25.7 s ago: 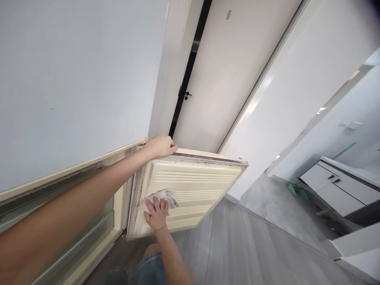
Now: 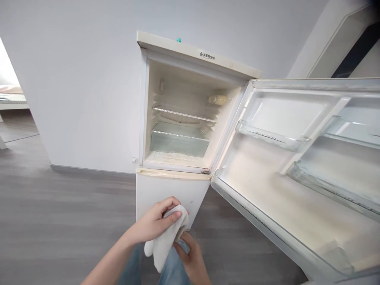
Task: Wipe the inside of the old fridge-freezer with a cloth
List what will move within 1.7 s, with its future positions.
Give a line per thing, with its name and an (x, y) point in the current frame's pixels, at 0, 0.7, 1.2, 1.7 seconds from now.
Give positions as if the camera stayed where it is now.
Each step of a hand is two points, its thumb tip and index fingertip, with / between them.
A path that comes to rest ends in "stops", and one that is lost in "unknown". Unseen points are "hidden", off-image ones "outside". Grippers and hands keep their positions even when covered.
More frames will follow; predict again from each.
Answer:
white cleaning cloth: (167, 235) (168, 226) (182, 229) (182, 231)
left hand: (181, 210)/(181, 214) (154, 199)/(153, 203) (160, 211)/(159, 218) unknown

